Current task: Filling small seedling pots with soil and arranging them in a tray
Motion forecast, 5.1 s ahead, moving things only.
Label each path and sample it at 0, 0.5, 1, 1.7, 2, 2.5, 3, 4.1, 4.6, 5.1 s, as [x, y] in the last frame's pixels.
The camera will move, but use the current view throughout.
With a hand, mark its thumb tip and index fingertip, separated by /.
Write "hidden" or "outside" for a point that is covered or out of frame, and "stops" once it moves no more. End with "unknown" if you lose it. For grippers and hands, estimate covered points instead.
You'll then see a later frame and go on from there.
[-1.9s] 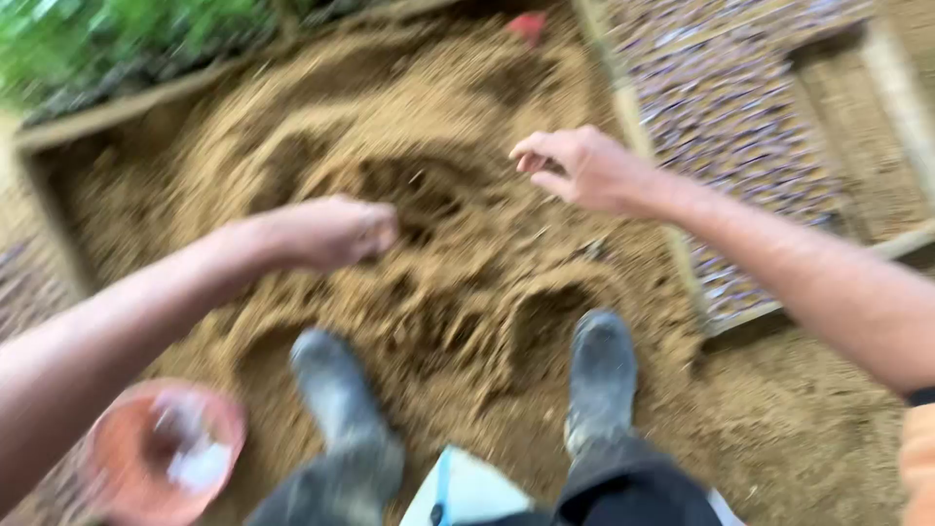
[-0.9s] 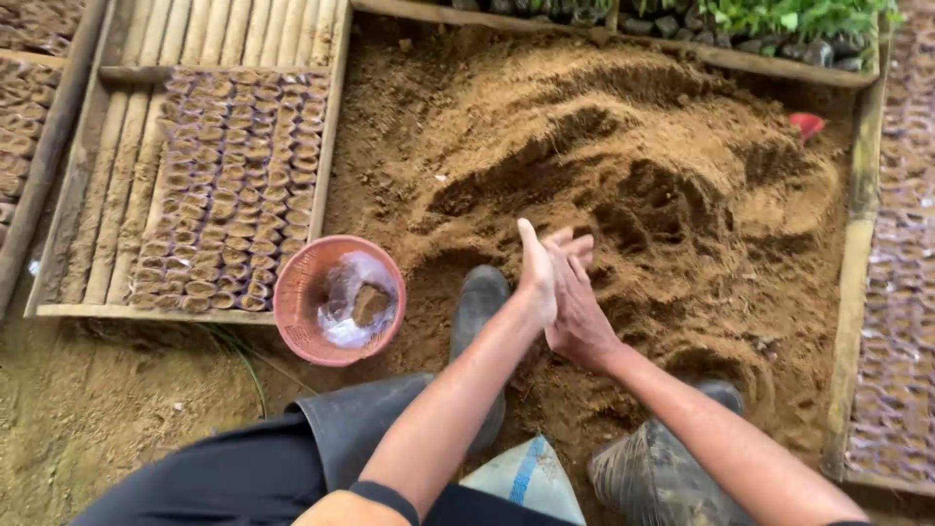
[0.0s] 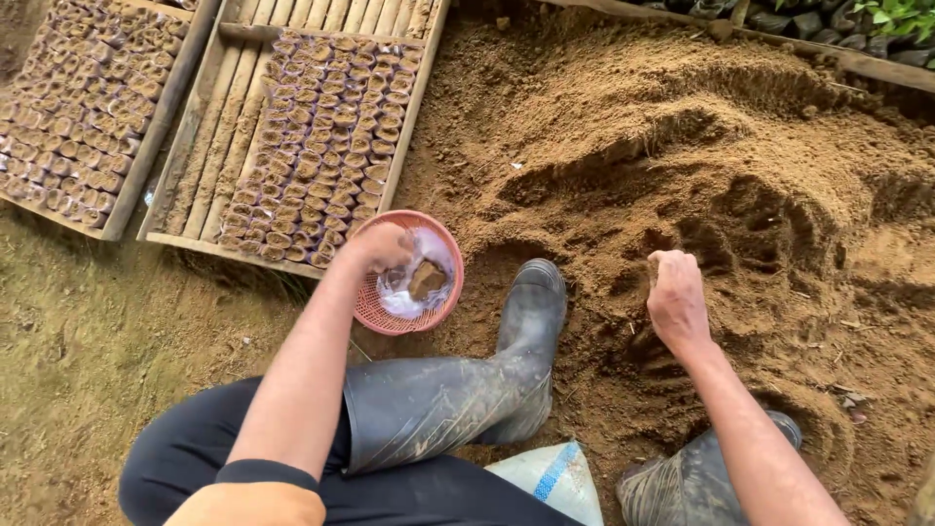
small clear plastic seedling bag: hidden hidden hidden hidden hidden hidden hidden [627, 210] [677, 235] [663, 238]
left hand: [411, 266]/[411, 261] [419, 285]/[419, 276] [422, 288]/[426, 285] [420, 284]/[421, 286] [437, 281]/[429, 273] [430, 272]/[426, 270] [402, 261]/[402, 261] [614, 214]/[606, 213] [665, 239]/[649, 227] [653, 217]/[654, 211]
right hand: [657, 265]/[649, 259] [636, 275]/[646, 258] [659, 261]/[655, 257] [649, 265]/[646, 259] [649, 265]/[645, 258] [651, 263]/[652, 258] [651, 261]/[656, 259] [660, 251]/[641, 245] [686, 235]/[680, 234] [666, 244]/[661, 248]

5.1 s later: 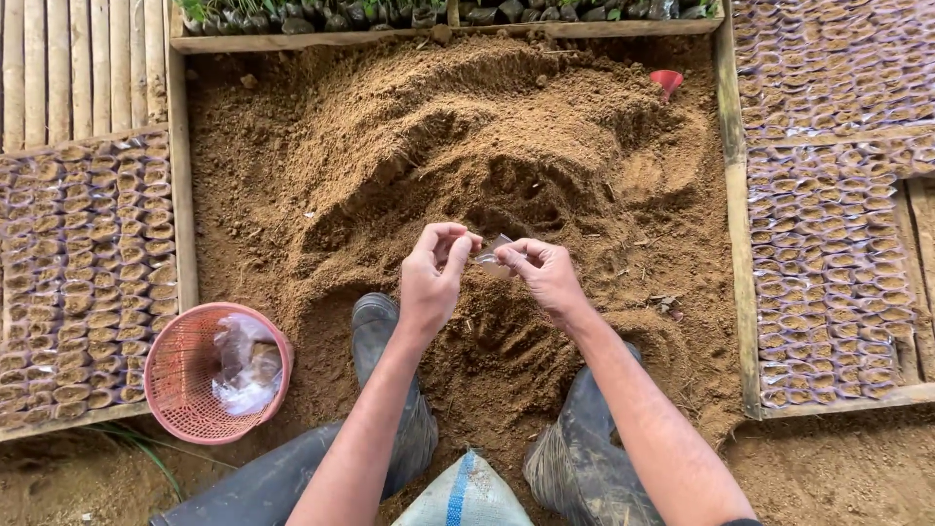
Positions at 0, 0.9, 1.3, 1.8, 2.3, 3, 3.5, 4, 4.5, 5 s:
small clear plastic seedling bag: [491, 251] [492, 257] [485, 278] [475, 268] [457, 261] [465, 228] [492, 287] [499, 293] stops
left hand: [469, 240]/[469, 231] [479, 267]/[469, 234] [477, 261]/[460, 233] [470, 259]/[464, 237] [443, 251]/[424, 218] [461, 210]/[470, 181] [489, 317]/[494, 305] [498, 318]/[492, 310] [490, 318]/[491, 313] [489, 319]/[491, 317]
right hand: [498, 251]/[496, 255] [505, 254]/[504, 255] [495, 269]/[495, 273] [490, 278]/[494, 244] [526, 295]/[537, 247] [508, 307]/[502, 269] [523, 279]/[517, 264] [513, 284]/[497, 264] [515, 311]/[523, 271] [520, 288]/[512, 264]

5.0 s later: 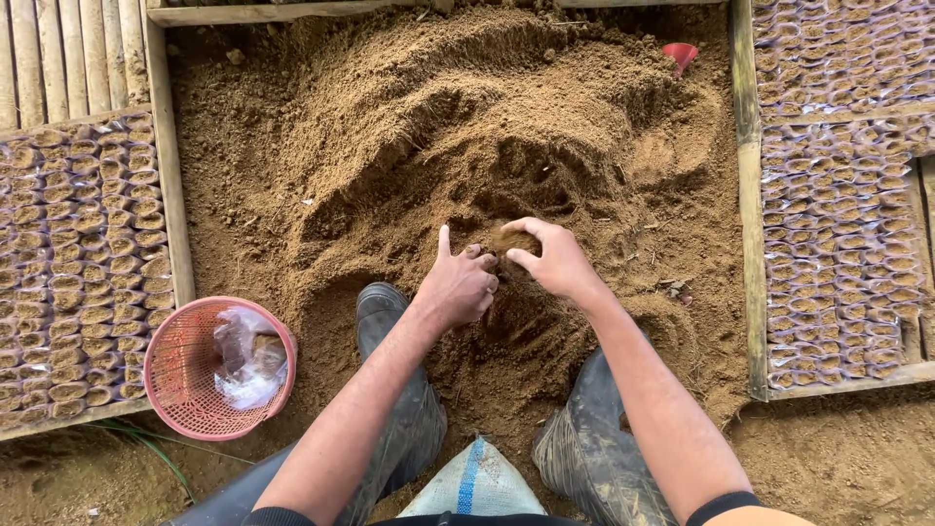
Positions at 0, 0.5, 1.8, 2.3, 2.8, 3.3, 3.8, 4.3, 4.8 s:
left hand: [482, 290]/[484, 287] [475, 272]/[477, 276] stops
right hand: [514, 259]/[505, 233] [522, 241]/[524, 243] [516, 242]/[517, 247] [518, 230]/[524, 256] [528, 239]/[515, 227] [512, 264]/[500, 229] [525, 243]/[516, 233] [523, 241]/[518, 243] [520, 249]/[515, 243]

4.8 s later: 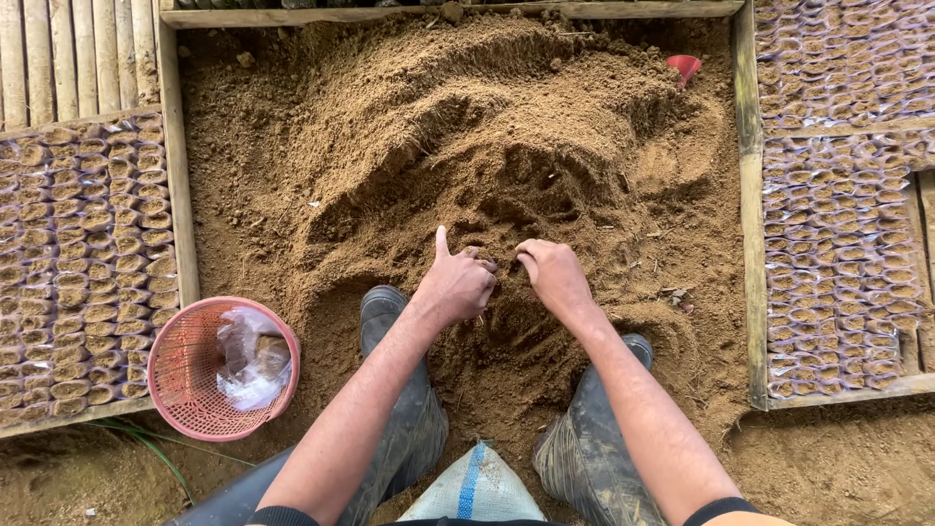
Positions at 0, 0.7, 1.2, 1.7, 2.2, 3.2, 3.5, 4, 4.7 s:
right hand: [524, 257]/[519, 251] [527, 253]/[532, 255] [545, 253]/[541, 247] [532, 252]/[531, 252] [535, 245]/[534, 240] [521, 238]/[519, 250] [515, 240]/[531, 265] [511, 273]/[508, 242] [526, 267]/[521, 244]

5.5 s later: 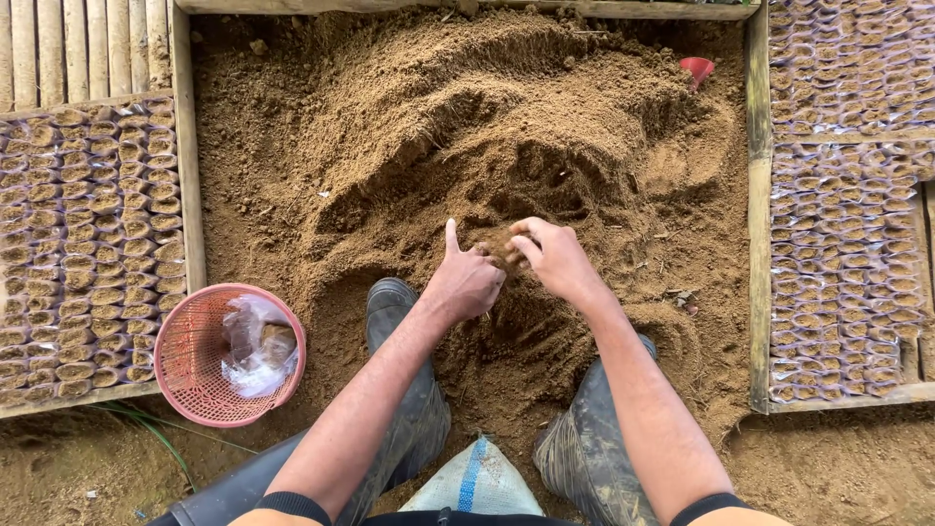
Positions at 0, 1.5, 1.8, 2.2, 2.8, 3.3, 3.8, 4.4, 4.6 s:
right hand: [518, 241]/[515, 236] [527, 236]/[533, 254] [524, 249]/[533, 243] [538, 242]/[532, 237] [525, 245]/[534, 252] [523, 255]/[519, 249] [521, 247]/[512, 240] [529, 253]/[522, 244] [520, 243]/[511, 233]

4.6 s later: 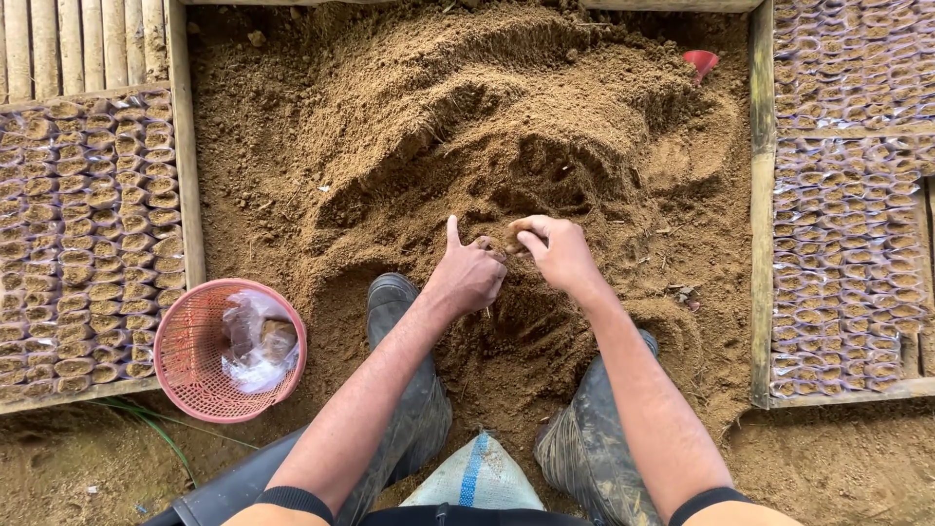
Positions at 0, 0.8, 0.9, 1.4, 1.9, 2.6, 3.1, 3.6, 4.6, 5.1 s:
left hand: [493, 272]/[491, 280] [497, 274]/[494, 278] [495, 275]/[494, 279] [503, 260]/[500, 261] [506, 275]/[504, 267] [508, 279]/[505, 267] [495, 264]/[485, 264] [488, 271]/[486, 269] [486, 266]/[480, 264] [498, 280]/[494, 279]
right hand: [523, 239]/[513, 229] [521, 254]/[514, 232] [526, 251]/[518, 239] [509, 242]/[512, 258] [532, 260]/[514, 228] [523, 234]/[513, 224] [516, 267]/[511, 224] [513, 250]/[506, 230] [511, 238]/[510, 212] [531, 245]/[524, 234]

